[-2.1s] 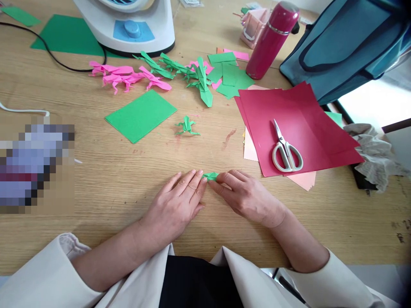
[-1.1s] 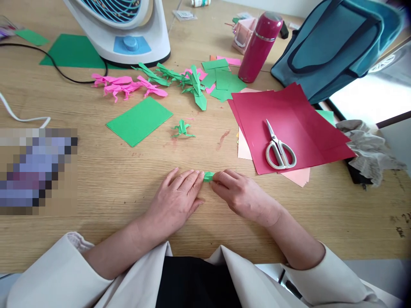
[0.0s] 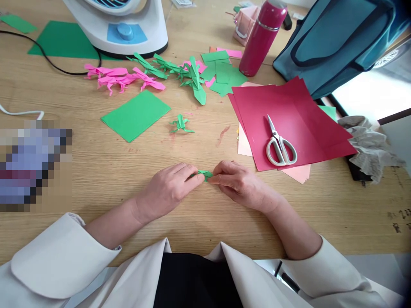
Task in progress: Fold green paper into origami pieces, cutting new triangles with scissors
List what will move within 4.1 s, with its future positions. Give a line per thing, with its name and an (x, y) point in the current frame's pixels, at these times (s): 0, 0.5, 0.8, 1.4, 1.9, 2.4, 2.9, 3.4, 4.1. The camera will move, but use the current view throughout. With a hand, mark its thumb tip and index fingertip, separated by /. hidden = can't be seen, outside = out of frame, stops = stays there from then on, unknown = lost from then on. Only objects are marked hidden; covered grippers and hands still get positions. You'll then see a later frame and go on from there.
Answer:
left hand: (194, 179)/(200, 180) (198, 176)/(199, 177) (199, 175)/(200, 175) (196, 180)/(203, 178) (183, 188)/(201, 178) (184, 188)/(201, 177) (190, 187)/(204, 176) (191, 190)/(204, 174) (192, 194)/(207, 176)

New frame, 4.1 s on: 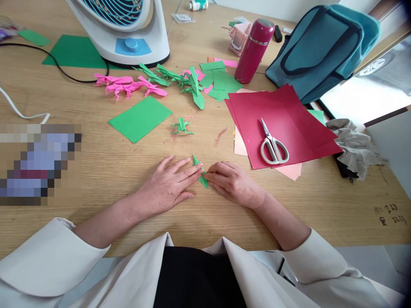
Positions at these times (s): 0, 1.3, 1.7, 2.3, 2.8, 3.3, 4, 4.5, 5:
folded green paper piece: (201, 174) (201, 174) (202, 174) (201, 176) (202, 181) (202, 169) (209, 179) (205, 183) (191, 170)
left hand: (192, 191)/(206, 173) (192, 191)/(204, 173) (192, 191)/(205, 173) (192, 191)/(204, 174) (191, 179)/(201, 179) (191, 169)/(203, 166) (200, 175)/(212, 174) (197, 180)/(210, 180) (181, 166)/(192, 166)
right hand: (211, 182)/(203, 180) (215, 181)/(202, 180) (220, 183)/(211, 191) (217, 182)/(205, 185) (214, 182)/(202, 180) (208, 184)/(207, 172) (215, 176)/(211, 177) (212, 178)/(206, 178) (198, 175)/(193, 173)

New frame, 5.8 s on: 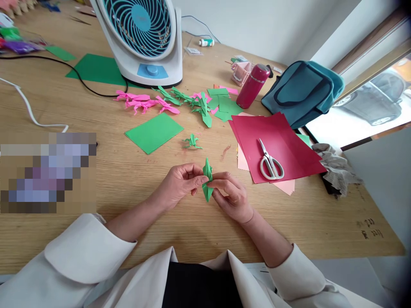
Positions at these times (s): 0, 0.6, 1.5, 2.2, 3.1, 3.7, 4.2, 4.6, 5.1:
folded green paper piece: (207, 181) (202, 177) (201, 175) stops
left hand: (211, 179)/(204, 181) (207, 173)/(197, 178) (207, 173)/(197, 178) (207, 172)/(197, 177) (206, 171)/(196, 177) (205, 170)/(197, 176) (206, 171)/(196, 177) stops
right hand: (214, 189)/(207, 188) (208, 192)/(202, 190) (206, 192)/(195, 189) (201, 193)/(195, 191) (202, 189)/(208, 178) (202, 188)/(209, 176) (201, 188)/(209, 176) (200, 189)/(206, 175) (200, 188)/(205, 174)

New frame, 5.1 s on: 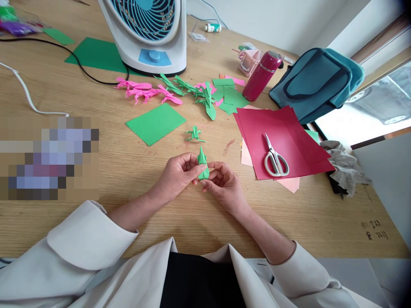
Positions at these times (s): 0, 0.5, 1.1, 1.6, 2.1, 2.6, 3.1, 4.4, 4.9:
folded green paper piece: (203, 166) (204, 166) (205, 166) (202, 165) (201, 166) (201, 168) (202, 171) (210, 173) (210, 172)
left hand: (209, 168)/(199, 171) (210, 169)/(201, 171) (210, 171)/(202, 174) (209, 170)/(204, 168) (210, 171)/(204, 167) (209, 170)/(204, 170) (204, 172)/(205, 172) (204, 173)/(206, 176) (204, 173)/(207, 175)
right hand: (201, 182)/(207, 168) (203, 180)/(206, 163) (202, 179)/(206, 188) (207, 172)/(209, 177) (213, 170)/(215, 172) (215, 170)/(216, 171) (216, 171)/(218, 171) (215, 167)/(215, 179) (216, 167)/(216, 179)

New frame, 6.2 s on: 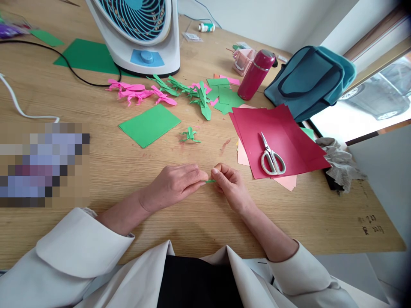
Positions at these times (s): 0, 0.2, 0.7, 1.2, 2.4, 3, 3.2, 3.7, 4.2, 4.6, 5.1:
folded green paper piece: (209, 181) (210, 184) (198, 178) (198, 178) (204, 173) (205, 176) stops
left hand: (203, 181)/(206, 183) (204, 184)/(207, 186) (204, 181)/(203, 180) (205, 182)/(204, 179) (205, 178)/(198, 181) (203, 182)/(193, 187) (205, 182)/(196, 187) (204, 181)/(194, 187) (208, 183)/(199, 186) stops
right hand: (212, 168)/(214, 181) (209, 172)/(211, 183) (204, 177)/(209, 181) (204, 176)/(210, 181) (201, 180)/(207, 182) (204, 180)/(209, 178) (204, 178)/(211, 179) (203, 178)/(209, 179) (208, 174)/(214, 180) (209, 173)/(214, 180) (210, 171)/(213, 181)

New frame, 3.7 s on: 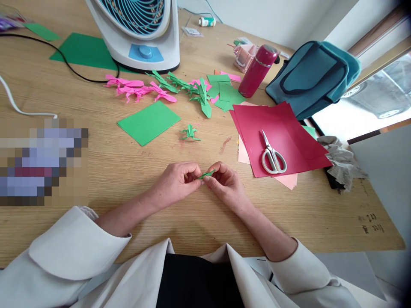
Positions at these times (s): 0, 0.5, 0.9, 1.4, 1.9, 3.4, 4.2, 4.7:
left hand: (204, 179)/(194, 185) (208, 181)/(199, 184) (205, 179)/(201, 184) (204, 180)/(199, 184) (204, 176)/(201, 175) (199, 175)/(201, 179) (192, 191)/(203, 186) (193, 190)/(202, 185)
right hand: (203, 177)/(210, 177) (208, 173)/(214, 178) (209, 171)/(214, 179) (210, 169)/(213, 180) (211, 169)/(215, 172) (211, 175)/(208, 178) (214, 176)/(209, 178) (211, 177)/(211, 179)

